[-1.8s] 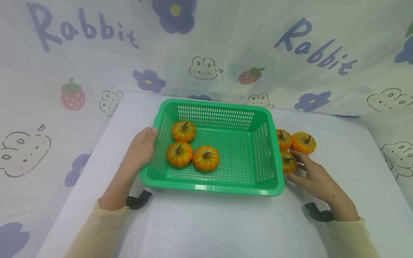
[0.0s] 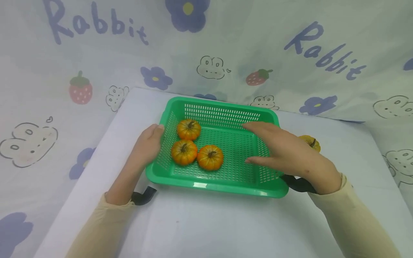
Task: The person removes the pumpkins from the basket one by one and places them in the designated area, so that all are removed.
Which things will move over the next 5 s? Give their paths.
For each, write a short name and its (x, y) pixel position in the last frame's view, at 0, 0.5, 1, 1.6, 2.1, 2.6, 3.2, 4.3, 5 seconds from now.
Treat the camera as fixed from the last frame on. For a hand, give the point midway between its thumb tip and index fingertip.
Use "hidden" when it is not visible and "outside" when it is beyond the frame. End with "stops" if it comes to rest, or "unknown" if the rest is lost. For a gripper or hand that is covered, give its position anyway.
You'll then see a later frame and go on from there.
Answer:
small orange pumpkin: (210, 158) (210, 158) (210, 158) (210, 158) (210, 159) (210, 160) hidden (211, 156) (213, 147)
right hand: (243, 144) (216, 151) (206, 157) stops

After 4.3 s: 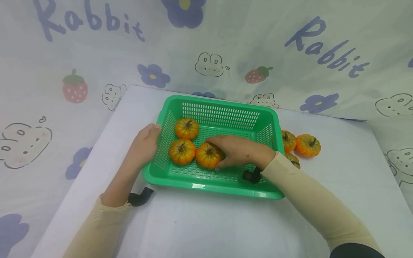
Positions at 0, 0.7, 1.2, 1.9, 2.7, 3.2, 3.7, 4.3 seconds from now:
small orange pumpkin: (209, 156) (211, 147) (212, 142) (217, 137) (258, 145) (287, 150) (309, 156) (318, 163)
right hand: (206, 156) (208, 147) (208, 142) (215, 138) (257, 146) (287, 153) (310, 157) (319, 165)

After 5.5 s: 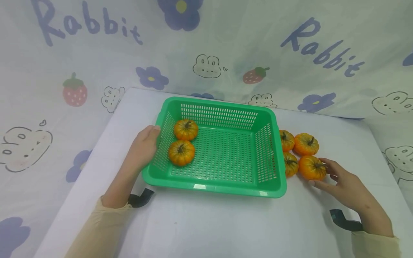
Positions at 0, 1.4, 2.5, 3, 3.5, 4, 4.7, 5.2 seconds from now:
right hand: (314, 171) (313, 170) (313, 164) (287, 147) (231, 143) (194, 150) (180, 153) (181, 154)

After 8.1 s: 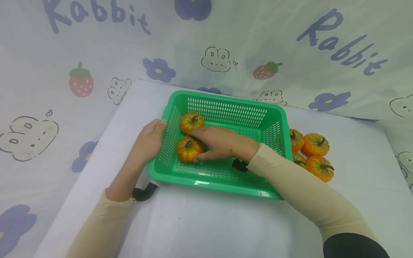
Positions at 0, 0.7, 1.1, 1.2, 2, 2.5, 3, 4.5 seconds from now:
small orange pumpkin: (190, 149) (191, 147) (191, 145) (191, 145) (203, 139) (222, 135) (258, 133) (347, 142)
right hand: (186, 148) (187, 146) (187, 143) (187, 143) (201, 138) (223, 134) (261, 135) (353, 144)

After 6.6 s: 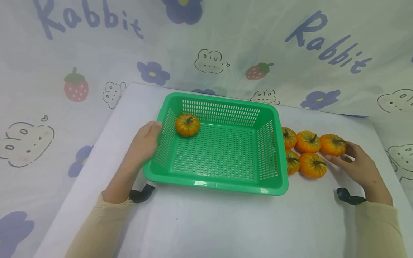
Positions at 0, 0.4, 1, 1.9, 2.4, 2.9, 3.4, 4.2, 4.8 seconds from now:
right hand: (339, 149) (340, 150) (346, 152) (304, 121) (238, 116) (197, 118) (186, 122) (186, 126) (183, 128)

